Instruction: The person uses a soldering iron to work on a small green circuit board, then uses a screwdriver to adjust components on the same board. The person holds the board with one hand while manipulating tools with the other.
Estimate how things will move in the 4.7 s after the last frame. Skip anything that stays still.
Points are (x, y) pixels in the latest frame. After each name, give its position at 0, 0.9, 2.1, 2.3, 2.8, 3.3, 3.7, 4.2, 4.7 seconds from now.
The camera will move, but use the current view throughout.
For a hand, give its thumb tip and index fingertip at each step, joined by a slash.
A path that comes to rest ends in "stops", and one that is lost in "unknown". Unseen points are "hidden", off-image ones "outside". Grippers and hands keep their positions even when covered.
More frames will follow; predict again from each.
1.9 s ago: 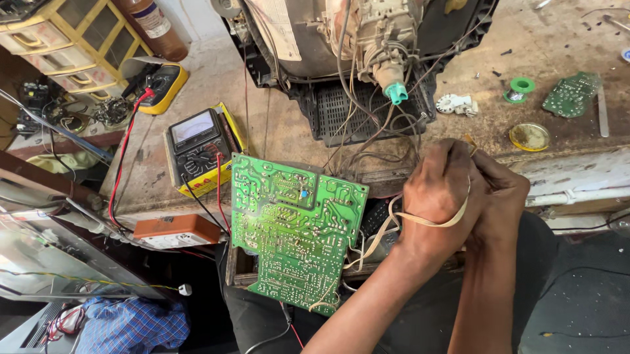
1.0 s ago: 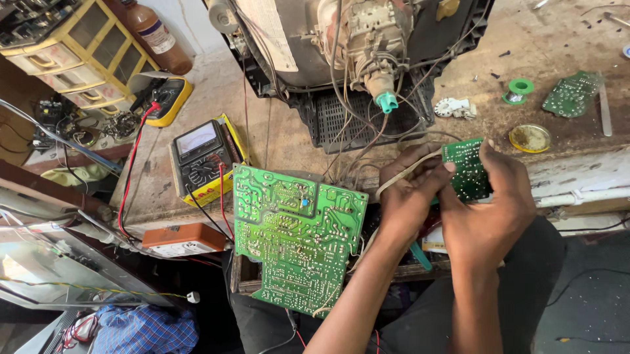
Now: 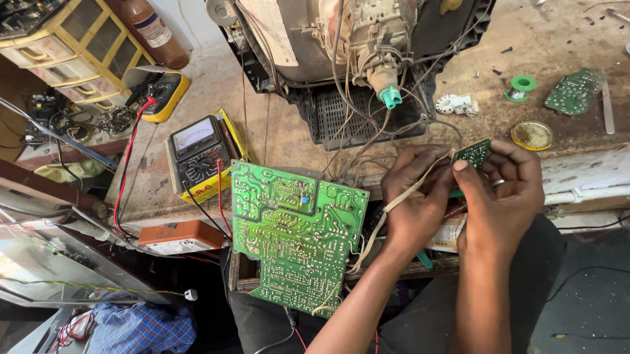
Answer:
small green circuit board with wires: (471, 160) (457, 160) (459, 165) (460, 164) (458, 171) (467, 163) (470, 161) (463, 156) (458, 158)
left hand: (449, 172)/(449, 149) (440, 164)/(435, 144) (443, 160)/(438, 140) (445, 159)/(437, 142) (448, 162)/(440, 148) (449, 178)/(446, 156) (458, 184)/(451, 166) (454, 187)/(449, 166) (455, 198)/(450, 170)
right hand: (461, 163)/(493, 147) (457, 163)/(475, 143) (458, 166)/(471, 154) (458, 164)/(471, 154) (465, 171)/(477, 153) (472, 161)/(482, 161) (480, 169)/(477, 162) (483, 168)/(470, 166) (476, 174)/(452, 162)

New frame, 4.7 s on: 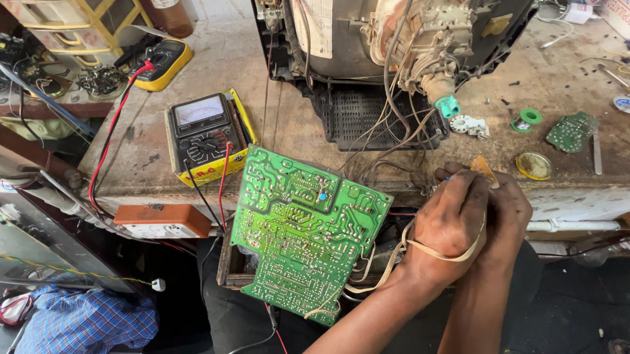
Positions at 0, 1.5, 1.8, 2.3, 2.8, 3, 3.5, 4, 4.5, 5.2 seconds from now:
small green circuit board with wires: (482, 172) (476, 186) (479, 182) (491, 181) (490, 179) (487, 180) (477, 184) (480, 186) (471, 186) (477, 189)
left hand: (478, 210)/(479, 183) (463, 178)/(458, 160) (462, 177)/(459, 159) (468, 191)/(466, 171) (464, 194)/(462, 172) (468, 195)/(462, 173) (464, 181)/(455, 163) stops
right hand: (495, 190)/(470, 175) (496, 183)/(508, 170) (482, 176)/(503, 174) (477, 184)/(515, 175) (480, 186)/(514, 176) (480, 187)/(513, 174) (479, 188)/(505, 170) (475, 188)/(500, 169) (473, 194)/(491, 168) outside

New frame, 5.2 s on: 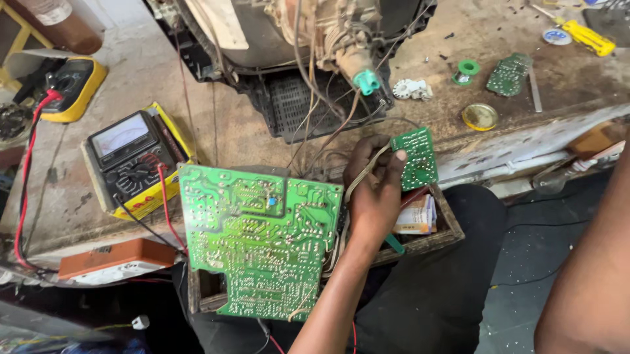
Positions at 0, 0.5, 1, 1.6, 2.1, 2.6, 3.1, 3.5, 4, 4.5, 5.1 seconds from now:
yellow and red soldering iron: hidden (592, 108) (583, 117) (602, 120) (600, 110) (532, 119) (506, 121) stops
right hand: (607, 113)/(605, 109) outside/(603, 140) outside/(594, 147) (593, 153)/(579, 135) (600, 139)/(602, 123) (602, 134)/(576, 144) (573, 126)/(548, 130) (572, 124)/(540, 134) stops

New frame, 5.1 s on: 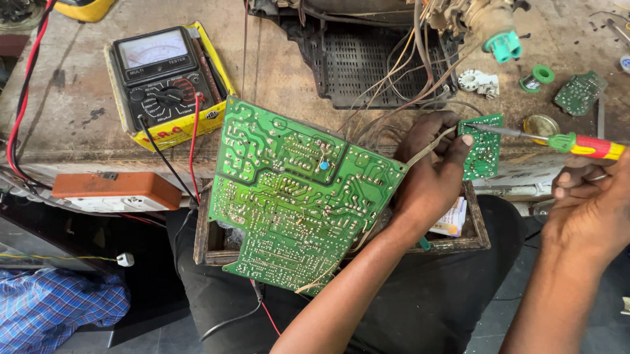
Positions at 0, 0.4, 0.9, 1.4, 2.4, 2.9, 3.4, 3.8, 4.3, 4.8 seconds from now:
right hand: outside/(591, 170) (629, 166)/(590, 168) (629, 158)/(590, 164) outside/(591, 166) (625, 169)/(587, 171) (624, 173)/(589, 173) (624, 171)/(593, 172) (619, 172)/(587, 174) stops

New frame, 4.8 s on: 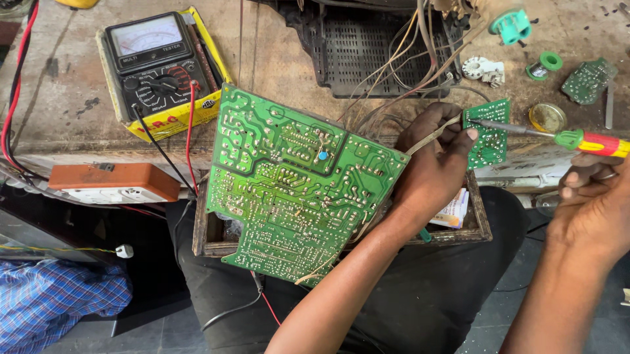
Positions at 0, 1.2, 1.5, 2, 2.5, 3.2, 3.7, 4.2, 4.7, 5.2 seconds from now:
small green circuit board with wires: (486, 134) (480, 134) (487, 145) (480, 142) stops
yellow and red soldering iron: (576, 141) (617, 151) outside (616, 148) (603, 145) (561, 158) (558, 155) (556, 156) (551, 175) (542, 179)
left hand: (473, 134)/(460, 114) (468, 133)/(455, 119) (472, 144)/(461, 123) (467, 143)/(452, 123) (462, 144)/(448, 123) (465, 145)/(453, 124) (466, 143)/(455, 125) (466, 142)/(458, 123) (466, 143)/(455, 122) (464, 142)/(450, 120)
right hand: outside/(595, 168) outside/(620, 190) outside outside/(627, 179) outside/(612, 179) outside/(601, 192) outside/(594, 191) outside/(591, 191) (624, 217)/(590, 211) (602, 226)/(593, 219)

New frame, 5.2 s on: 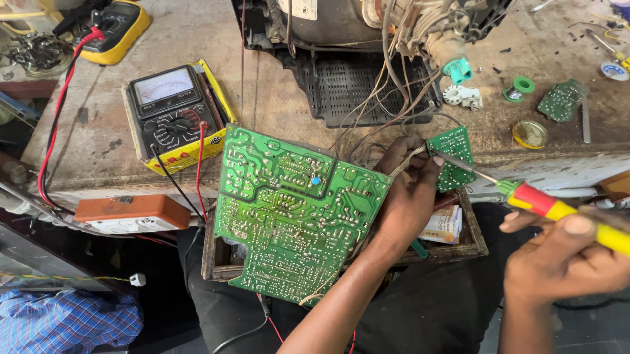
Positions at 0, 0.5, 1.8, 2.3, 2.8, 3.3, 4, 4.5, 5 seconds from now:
yellow and red soldering iron: (513, 191) (528, 175) (523, 168) stops
right hand: (567, 231)/(564, 225) (595, 200)/(558, 205) (583, 187)/(556, 200) (584, 187)/(552, 198) (588, 186)/(557, 193) (587, 184)/(552, 195) stops

